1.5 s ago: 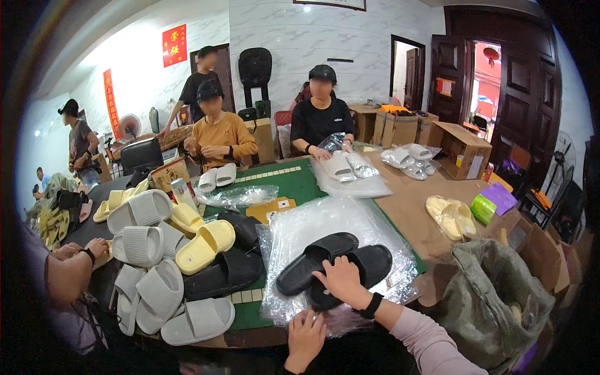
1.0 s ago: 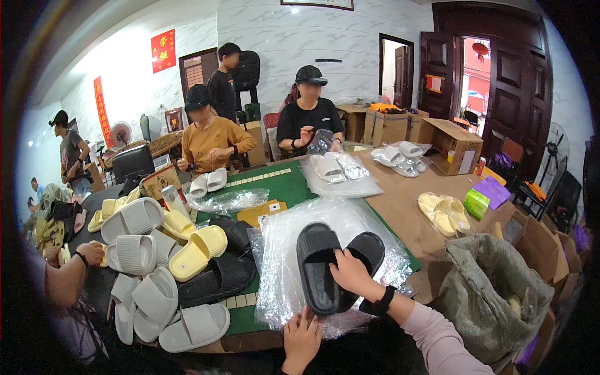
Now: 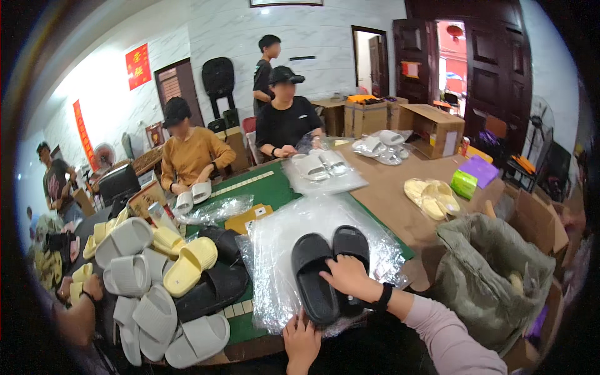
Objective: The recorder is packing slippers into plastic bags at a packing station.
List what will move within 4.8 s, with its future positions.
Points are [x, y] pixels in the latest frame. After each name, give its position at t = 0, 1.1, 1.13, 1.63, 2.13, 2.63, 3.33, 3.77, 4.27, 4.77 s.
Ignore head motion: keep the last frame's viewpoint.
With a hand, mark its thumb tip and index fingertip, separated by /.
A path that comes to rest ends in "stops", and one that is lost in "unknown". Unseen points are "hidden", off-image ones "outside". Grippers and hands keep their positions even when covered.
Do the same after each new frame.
black slipper: [314, 278] [341, 313] [344, 317] [347, 327] [349, 336] [351, 344] [340, 309] [334, 287] [324, 269] [319, 276]
black slipper: [351, 262] [377, 295] [378, 297] [381, 322] [380, 317] [383, 308] [388, 295] [384, 285] [372, 269] [360, 265]
clear plastic bag: [314, 248] [314, 248] [314, 248] [314, 248] [314, 248] [313, 257] [326, 242] [335, 246] [339, 250] [329, 251]
left hand: [316, 329]/[313, 315] [322, 324]/[319, 312] [322, 323]/[318, 312] [313, 317]/[313, 306] [292, 310]/[293, 300] [303, 308]/[301, 299] [321, 302]/[321, 288] [331, 305]/[331, 291] [348, 320]/[357, 305] [331, 329]/[331, 310]
right hand: [324, 274]/[333, 266] [355, 333]/[360, 327] [355, 335]/[359, 329] [362, 362]/[363, 358] [362, 355]/[362, 350] [384, 347]/[380, 337] [356, 327]/[357, 321] [346, 310]/[349, 303] [329, 296]/[328, 280] [329, 294]/[325, 275]

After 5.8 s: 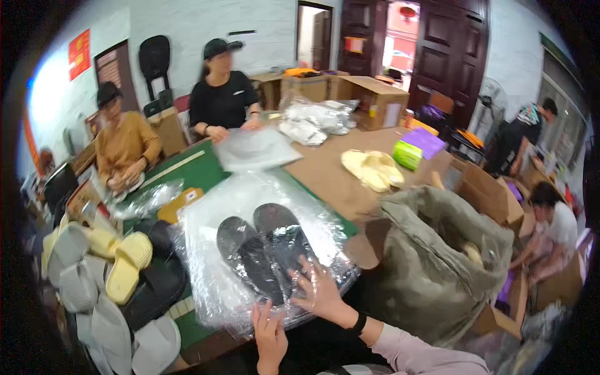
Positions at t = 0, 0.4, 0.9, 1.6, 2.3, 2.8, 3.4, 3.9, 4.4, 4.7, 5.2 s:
black slipper: [248, 258] [248, 258] [248, 258] [255, 272] [326, 138] [344, 180] stops
black slipper: [285, 242] [285, 242] [285, 242] [286, 245] [358, 125] [368, 167] stops
clear plastic bag: [265, 251] [261, 255] [260, 255] [283, 256] [347, 133] [358, 176] stops
left hand: [278, 321]/[281, 314] [278, 325]/[279, 318] [280, 323]/[282, 314] [269, 313]/[254, 298] [274, 306]/[264, 293] [274, 307]/[264, 294] [266, 307]/[256, 293] [258, 309]/[247, 295] [259, 310]/[248, 295] [263, 310]/[251, 294] [265, 316]/[253, 303]
right hand: [291, 302]/[286, 273] [319, 283]/[310, 257] [302, 304]/[301, 280] [300, 277]/[293, 260] [359, 142]/[357, 132] [314, 198]/[315, 174] [264, 291]/[259, 273] [253, 312]/[249, 297] [254, 311]/[250, 295] [258, 311]/[252, 298] [264, 310]/[254, 292]

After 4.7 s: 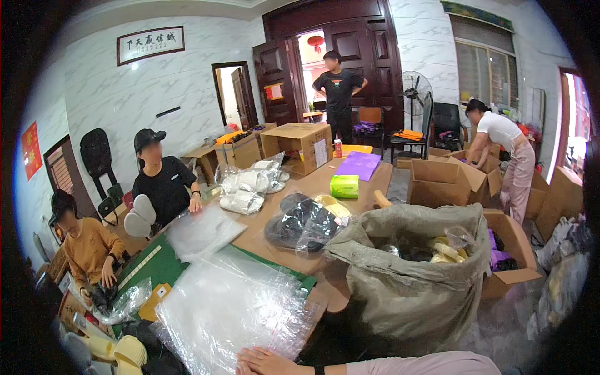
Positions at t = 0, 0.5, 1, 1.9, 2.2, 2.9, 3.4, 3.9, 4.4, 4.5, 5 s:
left hand: [261, 372]/[244, 362] outside/[247, 369] outside unknown

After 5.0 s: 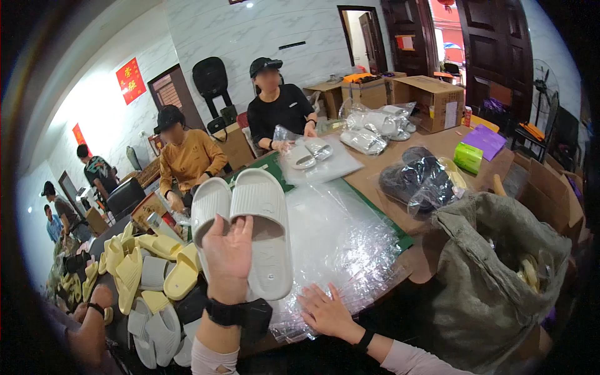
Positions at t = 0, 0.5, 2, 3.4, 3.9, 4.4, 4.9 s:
light gray ribbed slipper: [211, 220] [264, 257] [258, 270] [333, 356] [330, 327] [310, 290] [303, 274]
light gray ribbed slipper: [262, 232] [301, 256] [283, 258] [347, 313] [361, 292] [346, 274] [331, 256]
clear plastic bag: [333, 246] [333, 246] [333, 246] [317, 253] [311, 259] [318, 263] [313, 257]
left hand: [216, 215]/[226, 205] [269, 256]/[263, 246] [332, 324]/[325, 314] [291, 310]/[287, 299] [303, 306]/[302, 294] [334, 318]/[337, 307] [345, 317]/[351, 310]
right hand: [304, 313]/[302, 296] [305, 317]/[307, 307] [279, 268]/[286, 253] [368, 351]/[348, 330] [371, 323]/[369, 304] [355, 295]/[356, 274] [342, 273]/[336, 252]

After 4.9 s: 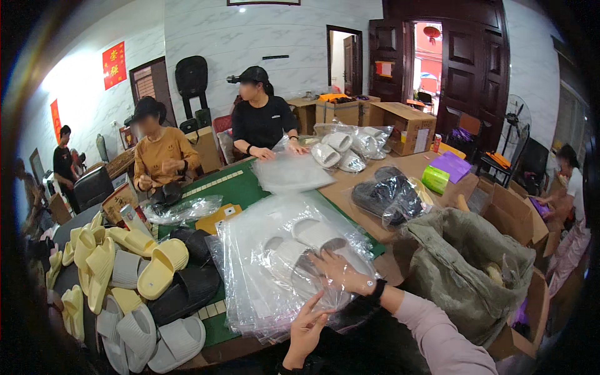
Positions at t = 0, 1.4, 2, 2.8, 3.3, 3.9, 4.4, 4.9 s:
light gray ribbed slipper: [298, 269] [294, 239] [379, 185] [366, 189] [340, 194] stops
light gray ribbed slipper: [333, 248] [333, 227] [403, 169] [393, 177] [367, 186] stops
clear plastic bag: [305, 255] [312, 238] [391, 178] [381, 186] [358, 193] stops
left hand: [329, 315]/[334, 309] [315, 313]/[304, 296] [323, 309]/[311, 292] [322, 308]/[311, 291] [323, 309]/[311, 291] [319, 313]/[307, 296] [318, 313]/[309, 297] [312, 312]/[306, 298]
right hand: [319, 277]/[314, 256] [350, 222]/[349, 217] [413, 186]/[410, 179] [400, 206]/[396, 196] [335, 249]/[328, 239] [318, 313]/[310, 298] [316, 312]/[312, 295] [308, 309]/[306, 295]

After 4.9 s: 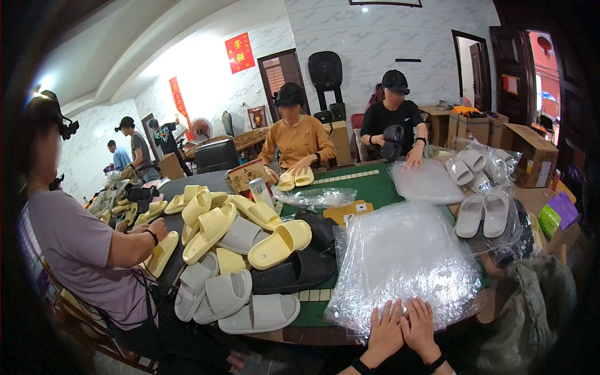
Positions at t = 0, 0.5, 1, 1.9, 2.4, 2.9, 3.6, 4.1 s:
pale yellow slipper: [279, 244] [279, 244] [279, 244] [285, 239] [276, 241] [267, 197] [387, 240] [384, 272]
pale yellow slipper: hidden hidden hidden hidden hidden [287, 189] [406, 227] [432, 286]
left hand: [403, 325]/[404, 310] [401, 325]/[401, 310] [396, 336]/[399, 319] [285, 253]/[275, 236] [251, 246]/[245, 242] [244, 226]/[243, 220] [371, 275]/[368, 263] [411, 325]/[404, 310]
right hand: [403, 320]/[407, 306] [401, 319]/[403, 307] [396, 322]/[404, 307] [390, 322]/[401, 304] [390, 322]/[400, 304] [391, 321]/[401, 304] [390, 322]/[399, 304] [397, 328]/[401, 311]

